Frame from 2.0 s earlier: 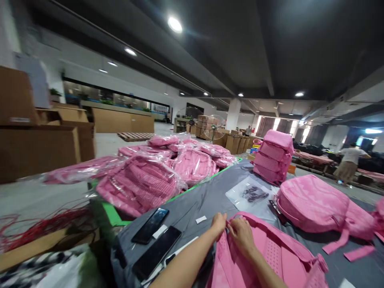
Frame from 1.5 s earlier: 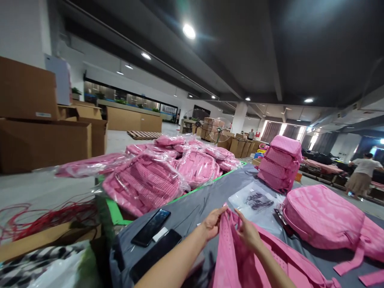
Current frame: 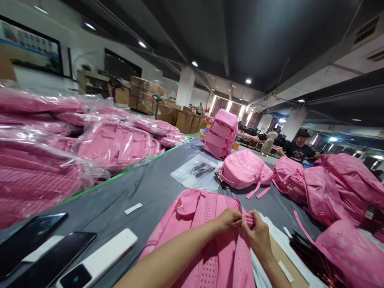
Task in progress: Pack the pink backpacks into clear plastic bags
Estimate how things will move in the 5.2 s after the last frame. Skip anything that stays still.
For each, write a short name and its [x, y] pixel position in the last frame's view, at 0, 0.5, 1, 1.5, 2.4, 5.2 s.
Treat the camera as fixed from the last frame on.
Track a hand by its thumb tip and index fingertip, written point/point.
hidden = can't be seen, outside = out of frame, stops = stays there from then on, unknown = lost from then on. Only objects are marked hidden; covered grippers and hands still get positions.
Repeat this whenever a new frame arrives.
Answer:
pink backpack: [201, 248] [204, 257] [201, 275] [198, 257] outside [197, 264]
left hand: [239, 225]/[238, 228] [264, 241]/[267, 229] [233, 260]/[223, 269] unknown
right hand: [241, 217]/[245, 220] [264, 232]/[265, 239] [256, 219]/[258, 215] [219, 208]/[223, 198] [221, 245]/[220, 234] outside

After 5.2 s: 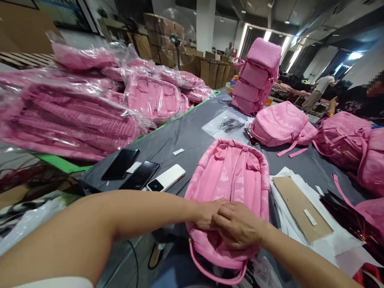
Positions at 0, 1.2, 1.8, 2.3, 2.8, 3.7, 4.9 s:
pink backpack: [229, 196] [227, 191] [223, 192] [230, 187] [234, 189] [224, 188] [224, 188]
clear plastic bag: [228, 126] [228, 126] [227, 128] [227, 127] [230, 129] [237, 180] [228, 231]
left hand: [230, 230]/[230, 230] [242, 188]/[241, 171] [238, 192]/[239, 173] [240, 190]/[239, 172] [241, 189]/[240, 171] [207, 196]/[209, 202] [169, 226]/[171, 212]

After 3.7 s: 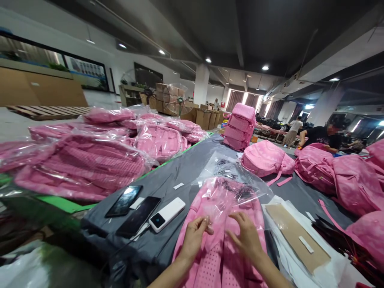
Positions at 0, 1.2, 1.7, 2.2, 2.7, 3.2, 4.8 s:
pink backpack: [223, 238] [223, 238] [223, 238] [223, 238] [223, 238] [225, 216] [227, 235]
clear plastic bag: [231, 196] [228, 237] [227, 203] [233, 174] [228, 169] [227, 172] [227, 233]
left hand: [210, 214]/[210, 226] [173, 255]/[173, 244] [190, 191]/[187, 198] [208, 156]/[205, 159] [205, 193]/[206, 191] [209, 188]/[209, 191] [184, 264]/[189, 259]
right hand: [228, 224]/[230, 215] [290, 249]/[289, 248] unknown

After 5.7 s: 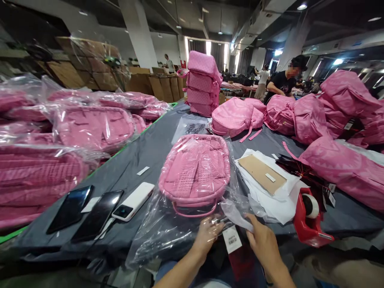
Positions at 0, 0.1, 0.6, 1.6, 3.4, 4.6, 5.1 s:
clear plastic bag: [190, 192] [190, 192] [190, 192] [190, 192] [197, 187] [202, 201] [211, 203]
translucent white tag sleeve: [236, 216] [237, 220] [236, 223] [237, 223] [235, 174] [229, 184] [229, 184]
right hand: [250, 230]/[244, 219] [249, 240]/[241, 233] [241, 250]/[230, 241] [239, 241]/[241, 243] [254, 197]/[250, 189] [265, 233]/[270, 232] [264, 225]/[267, 226]

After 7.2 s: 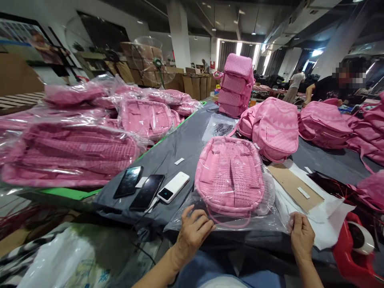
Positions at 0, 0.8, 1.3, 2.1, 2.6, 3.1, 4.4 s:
clear plastic bag: [229, 188] [231, 183] [229, 181] [226, 181] [231, 181] stops
left hand: [213, 222]/[212, 225] [217, 202]/[211, 208] [217, 202]/[211, 208] [219, 205]/[212, 207] [219, 202]/[211, 208] [218, 202]/[211, 205] [212, 210]/[216, 201]
right hand: [297, 213]/[291, 216] [286, 204]/[283, 209] outside outside [292, 245]/[291, 259] [242, 209]/[246, 213] [242, 201]/[249, 198]

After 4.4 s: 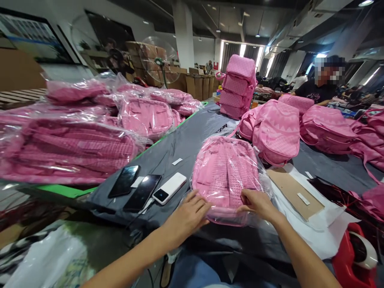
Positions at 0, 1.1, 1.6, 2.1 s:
left hand: [207, 214]/[212, 205] [199, 195]/[198, 195] stops

